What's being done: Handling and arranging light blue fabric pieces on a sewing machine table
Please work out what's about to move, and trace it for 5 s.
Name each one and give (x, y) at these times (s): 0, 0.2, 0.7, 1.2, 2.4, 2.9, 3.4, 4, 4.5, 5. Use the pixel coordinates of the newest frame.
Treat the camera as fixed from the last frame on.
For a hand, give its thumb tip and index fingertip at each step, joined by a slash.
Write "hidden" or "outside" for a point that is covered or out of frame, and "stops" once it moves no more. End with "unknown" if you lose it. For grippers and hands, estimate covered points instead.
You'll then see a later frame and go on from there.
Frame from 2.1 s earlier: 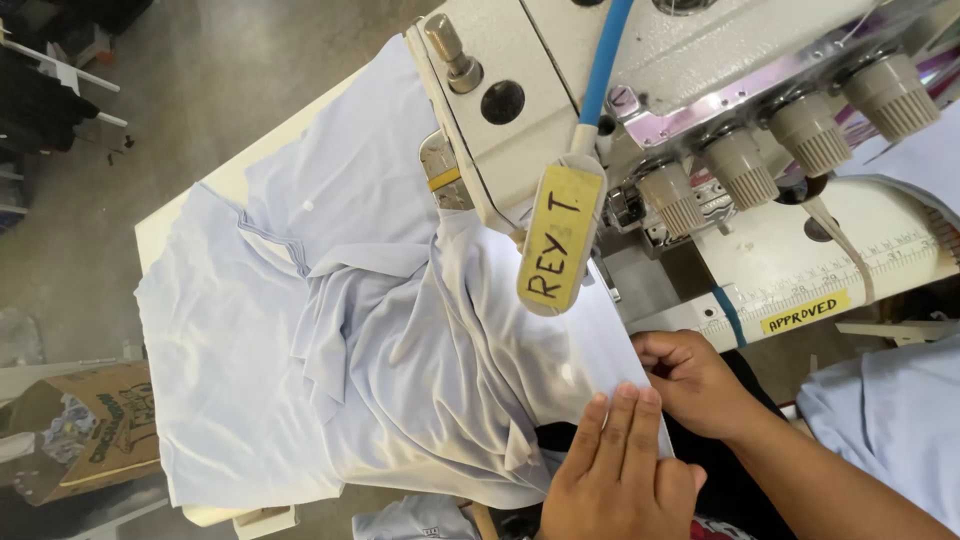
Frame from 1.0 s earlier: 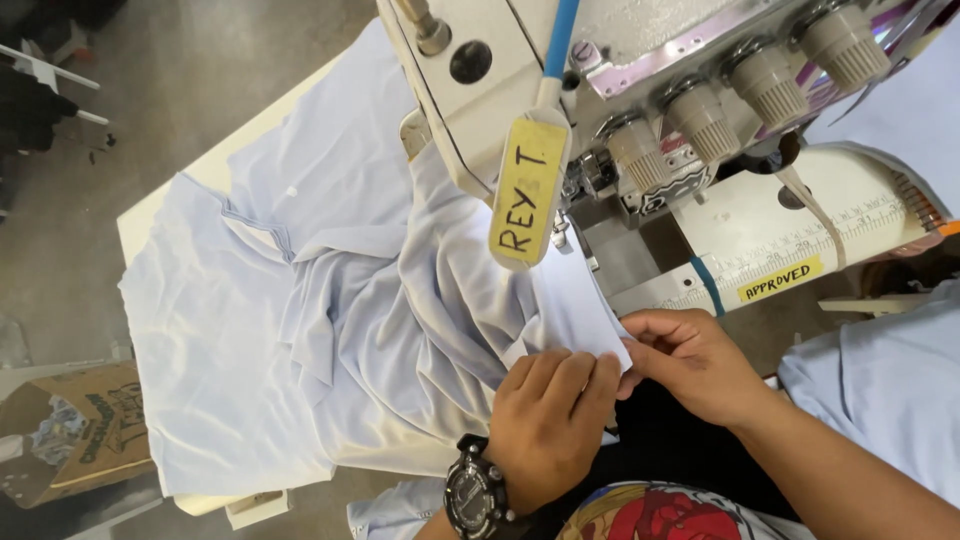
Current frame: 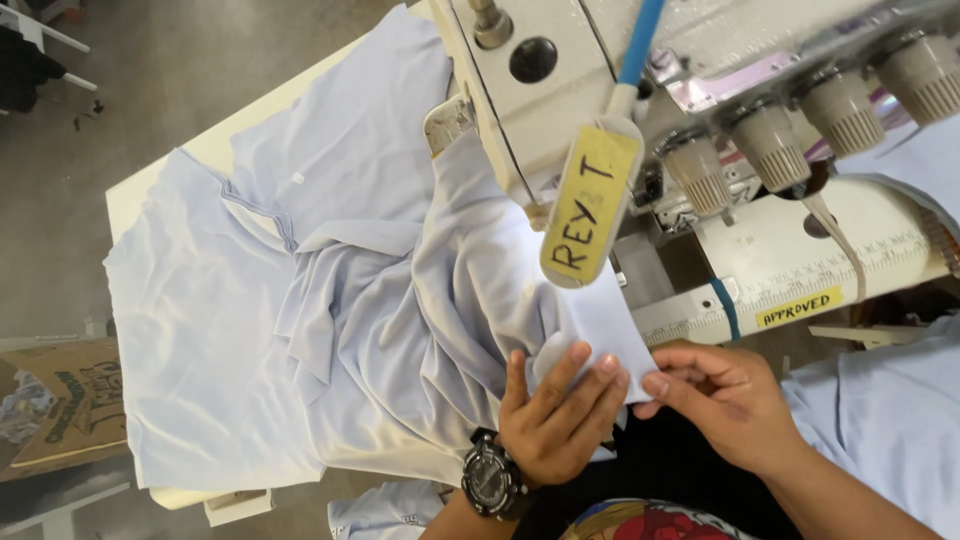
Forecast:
light blue partly sewn shirt: (450, 322) (438, 313) (426, 289) (429, 331) (520, 372) (550, 391) (648, 517) (640, 408) (604, 379) (609, 369)
left hand: (613, 396)/(626, 376) (600, 363)/(605, 350) (534, 245)/(533, 248) (512, 209)/(533, 177) (385, 396)/(384, 385) (220, 358)/(244, 367) outside (583, 404)/(627, 402) (547, 270)/(535, 281) (542, 303)/(513, 284)
right hand: (648, 385)/(638, 367) (634, 360)/(631, 342) (614, 276)/(639, 278) (597, 332)/(609, 328) (679, 349)/(662, 334) (821, 350)/(825, 322) unknown

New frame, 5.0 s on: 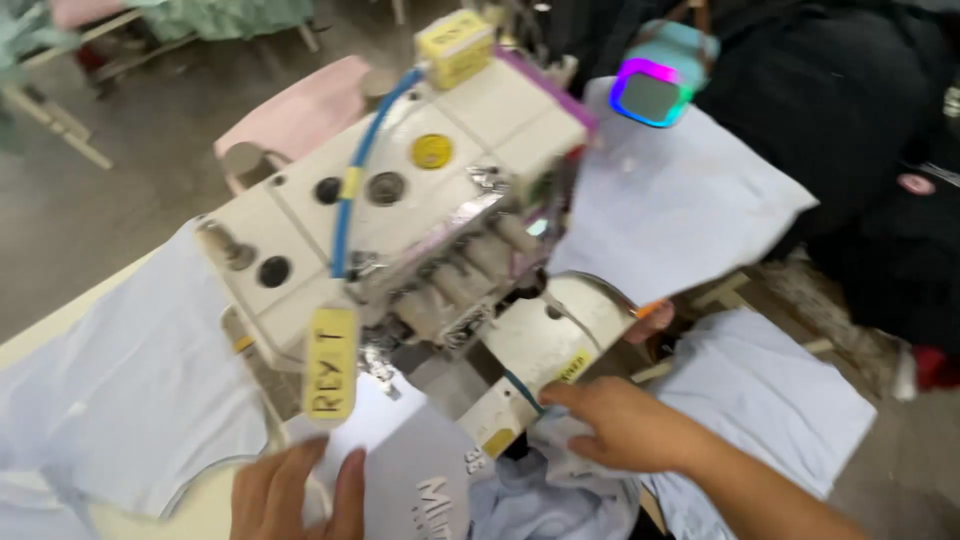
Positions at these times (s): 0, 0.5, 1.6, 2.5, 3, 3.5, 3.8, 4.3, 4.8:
light blue partly sewn shirt: (442, 480) outside outside (425, 500) (433, 487) (435, 498) (433, 511) (428, 517) (410, 502)
left hand: (362, 443)/(331, 436) outside outside (376, 422)/(365, 408) (375, 406)/(364, 404) (372, 430)/(367, 453) (366, 425)/(354, 457) (359, 414)/(345, 440) (324, 369)/(319, 377)
right hand: (569, 444)/(535, 396) outside/(522, 486) outside (468, 434)/(454, 436) (466, 427)/(477, 415) (486, 459)/(508, 464) (484, 451)/(501, 454) (478, 435)/(475, 427) (445, 424)/(453, 401)

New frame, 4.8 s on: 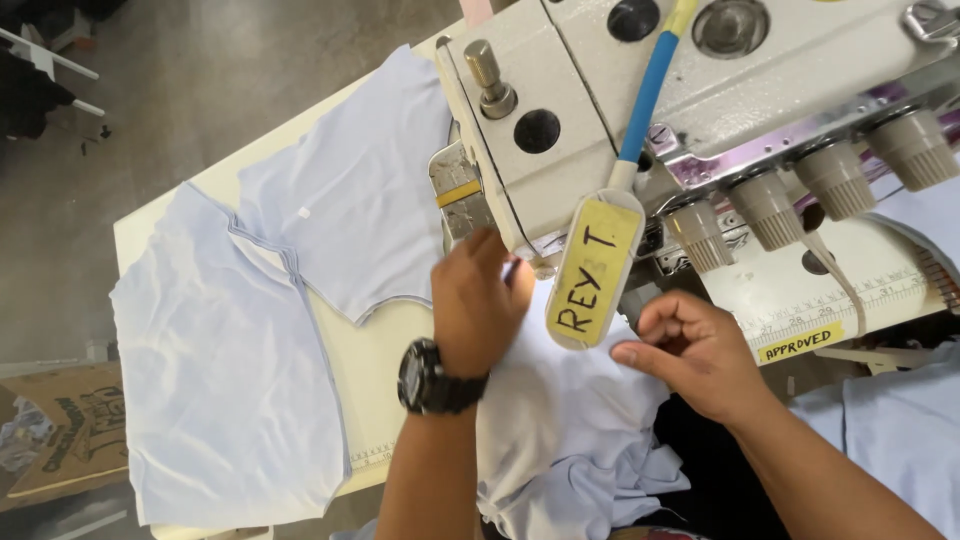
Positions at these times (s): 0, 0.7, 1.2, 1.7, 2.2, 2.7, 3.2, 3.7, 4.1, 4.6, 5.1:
light blue partly sewn shirt: (570, 420) (509, 409) (467, 352) (466, 356) (470, 352) (479, 356) (479, 364) (463, 348) (473, 352) (478, 361) (477, 349)
left hand: (515, 261)/(510, 269) (379, 491)/(361, 450) (635, 455)/(588, 435) (593, 442)/(577, 444) (522, 372)/(523, 421) (694, 457)/(640, 470) (714, 475)/(661, 488) (599, 425)/(587, 418) (647, 424)/(656, 421) (657, 454)/(661, 439) (625, 451)/(622, 416)
right hand: (622, 357)/(636, 336) (643, 406)/(659, 428) (609, 439)/(598, 427) (610, 406)/(603, 403) (581, 446)/(558, 417) (624, 429)/(610, 430) (606, 418)/(614, 428) (594, 382)/(575, 363) (637, 415)/(627, 402) (668, 427)/(640, 409) (657, 427)/(643, 410)

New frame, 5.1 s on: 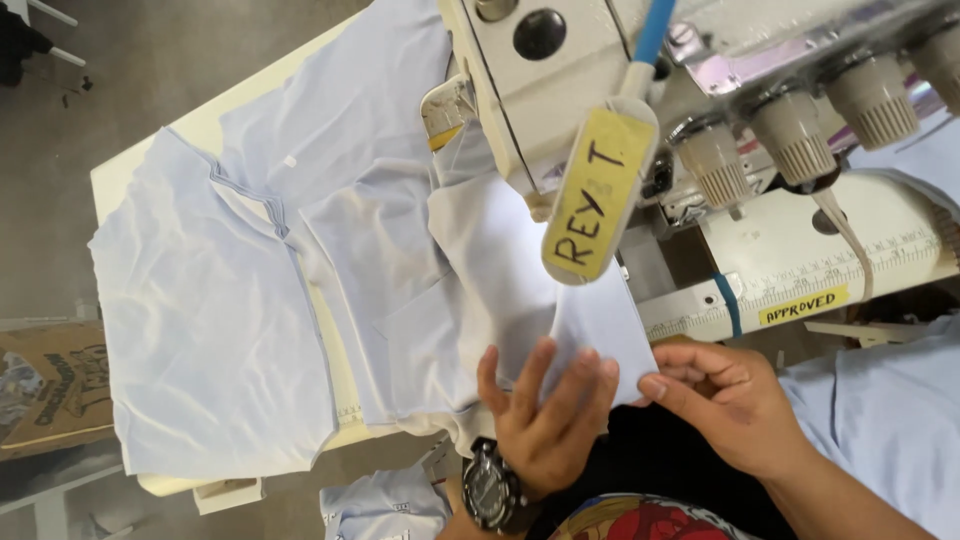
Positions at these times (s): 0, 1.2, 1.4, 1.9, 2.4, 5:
light blue partly sewn shirt: (465, 300) (345, 311) (366, 386) outside outside outside
left hand: (613, 403)/(612, 369) (505, 209)/(520, 155) (543, 331)/(542, 265) (455, 498)/(464, 497) (582, 496)/(578, 461) unknown
right hand: (647, 384)/(634, 367) (631, 307)/(647, 308) (596, 347)/(609, 306) (754, 440)/(740, 438) outside (893, 369)/(903, 339)

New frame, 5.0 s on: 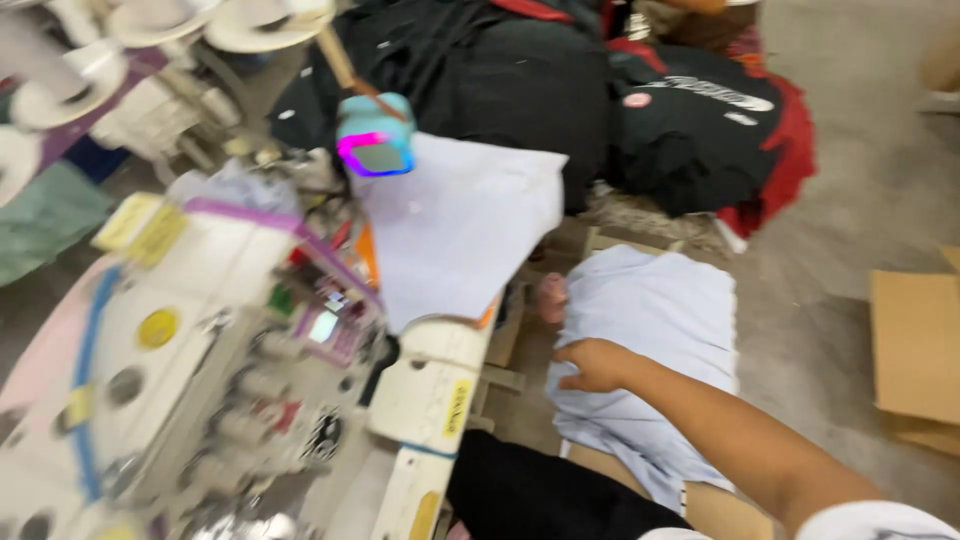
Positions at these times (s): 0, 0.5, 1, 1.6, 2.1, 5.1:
light blue partly sewn shirt: (653, 353) hidden hidden (513, 450) (513, 450) hidden

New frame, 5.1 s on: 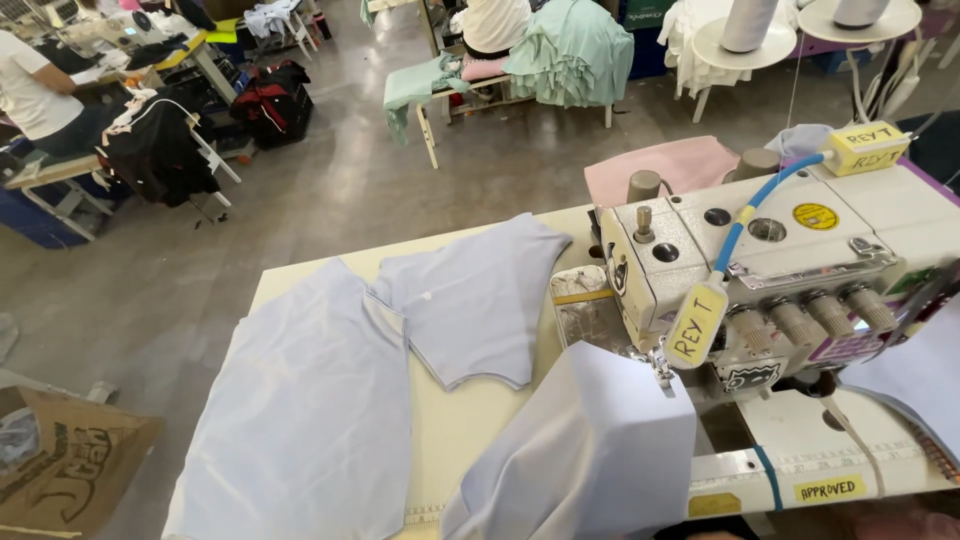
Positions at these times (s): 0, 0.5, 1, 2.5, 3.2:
plain light blue fabric panel: (593, 450) (593, 450) (593, 450) (581, 405) (577, 409)
light blue printed fabric panel: hidden hidden (652, 471) (631, 462) (630, 457)

